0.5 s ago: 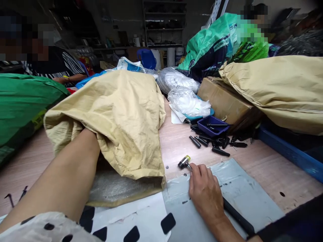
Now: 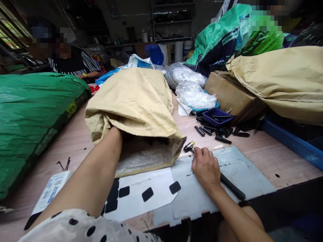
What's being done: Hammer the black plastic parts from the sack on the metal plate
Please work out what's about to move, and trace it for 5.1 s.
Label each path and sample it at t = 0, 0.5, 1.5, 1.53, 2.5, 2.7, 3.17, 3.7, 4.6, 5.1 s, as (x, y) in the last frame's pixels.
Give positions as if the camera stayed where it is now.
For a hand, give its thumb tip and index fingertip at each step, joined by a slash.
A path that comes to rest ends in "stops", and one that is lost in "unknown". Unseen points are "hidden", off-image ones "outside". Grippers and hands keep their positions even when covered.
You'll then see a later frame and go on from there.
small mallet with black handle: (213, 172) (212, 171) (213, 172) (213, 172) (202, 217) (198, 226) (202, 222) (219, 182) (215, 170) (216, 171)
right hand: (197, 156)/(195, 150) (196, 156)/(196, 151) (196, 156)/(196, 150) (196, 156)/(196, 150) (188, 200)/(182, 186) (184, 205)/(177, 190) (187, 204)/(179, 186) (202, 162)/(198, 154) (200, 154)/(199, 147) (200, 153)/(199, 148)

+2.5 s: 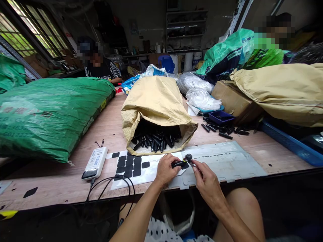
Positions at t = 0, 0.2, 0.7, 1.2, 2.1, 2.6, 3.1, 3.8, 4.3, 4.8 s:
small mallet with black handle: (205, 179) (201, 183) (205, 180) (220, 163) (217, 156) (218, 157) (218, 157) (217, 157) (218, 156) (222, 162)
left hand: (179, 168)/(181, 162) (178, 167)/(180, 162) (178, 167)/(180, 163) (178, 167)/(179, 163) (178, 161)/(179, 161) (192, 208)/(189, 217) (194, 213)/(191, 211) (141, 145)/(139, 144) (179, 163)/(177, 158) (174, 165)/(176, 159)
right hand: (195, 168)/(190, 161) (192, 170)/(186, 162) (194, 169)/(188, 159) (206, 148)/(203, 143) (205, 143)/(205, 139) (205, 143)/(205, 139) (205, 143)/(205, 139) (205, 143)/(205, 139) (205, 143)/(205, 139) (211, 147)/(209, 142)

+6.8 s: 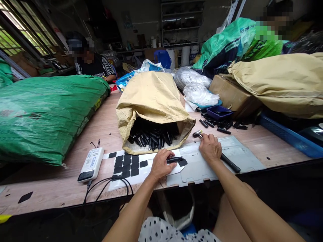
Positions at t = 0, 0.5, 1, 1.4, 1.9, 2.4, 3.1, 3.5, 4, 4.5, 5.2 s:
small mallet with black handle: (216, 152) (216, 152) (216, 151) (216, 152) (216, 151) (216, 152) (193, 183) (199, 184) (217, 156) (215, 154) (216, 154)
black plastic part: (175, 160) (199, 230) hidden hidden hidden hidden hidden hidden hidden hidden hidden
black plastic part: hidden hidden hidden hidden (156, 145) (175, 161) (172, 161) (173, 161) (175, 162) (174, 162) (184, 208)
left hand: (174, 163)/(174, 157) (198, 232)/(198, 225) unknown
right hand: (203, 139)/(202, 135) (203, 139)/(203, 135) (203, 139)/(203, 135) (203, 139)/(203, 135) (203, 139)/(202, 135) (203, 139)/(202, 135) (182, 166)/(177, 160) (187, 165)/(181, 158) (205, 142)/(203, 137) (202, 141)/(202, 137) (202, 141)/(202, 137)

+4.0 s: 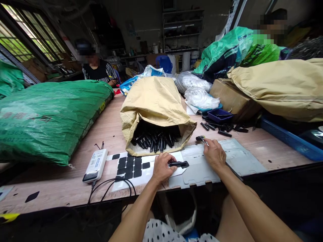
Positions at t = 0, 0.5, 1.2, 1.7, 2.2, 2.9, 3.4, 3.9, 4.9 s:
small mallet with black handle: (219, 159) (217, 156) (217, 156) (217, 156) (217, 156) (217, 156) (202, 176) (200, 179) (225, 162)
black plastic part: (177, 164) (176, 164) (186, 211) hidden hidden hidden hidden hidden hidden
black plastic part: hidden hidden hidden hidden (161, 144) (178, 162) (177, 164) (177, 163) (180, 166)
left hand: (175, 167)/(176, 163) (174, 167)/(176, 163) (185, 217)/(184, 213) (195, 213)/(193, 214) (163, 148)/(160, 147) (177, 165)/(176, 162) (175, 167)/(175, 162) (174, 168)/(175, 163) (181, 168)/(179, 160)
right hand: (206, 144)/(204, 140) (203, 143)/(203, 140) (204, 143)/(203, 140) (203, 143)/(203, 140) (203, 143)/(203, 140) (203, 143)/(203, 140) (191, 161)/(186, 156) (190, 165)/(184, 159) (182, 170)/(179, 167)

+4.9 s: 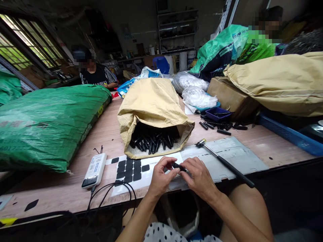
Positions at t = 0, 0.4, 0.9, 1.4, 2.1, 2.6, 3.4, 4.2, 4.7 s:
black plastic part: (179, 167) (179, 178) (183, 193) (189, 195) (186, 190) (185, 203) (183, 219) hidden hidden
left hand: (180, 170)/(178, 161) (183, 183)/(184, 180) (184, 195)/(187, 195) (182, 196)/(187, 198) (188, 192)/(192, 201) (186, 194)/(196, 202) (187, 211)/(189, 221) (171, 150)/(176, 146) (172, 154)/(174, 151)
right hand: (181, 171)/(178, 169) (182, 183)/(184, 177) (185, 194)/(189, 197) (187, 200)/(193, 199) (191, 197)/(195, 196) (192, 184)/(184, 185) (196, 182)/(192, 176) (206, 153)/(208, 146) (206, 153)/(207, 145)

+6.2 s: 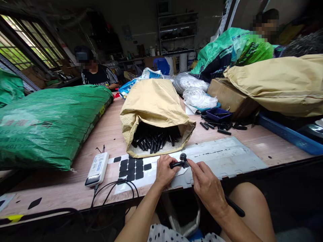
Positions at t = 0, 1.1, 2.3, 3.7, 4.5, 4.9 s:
small mallet with black handle: (208, 184) (216, 151) stops
black plastic part: (178, 164) (188, 180) hidden hidden hidden hidden
left hand: (178, 167)/(178, 165) (189, 185)/(190, 183) (144, 132)/(138, 133) (164, 147)/(164, 146) (180, 166)/(180, 163) (179, 167)/(179, 164)
right hand: (196, 173)/(187, 161) (203, 141)/(202, 138) stops

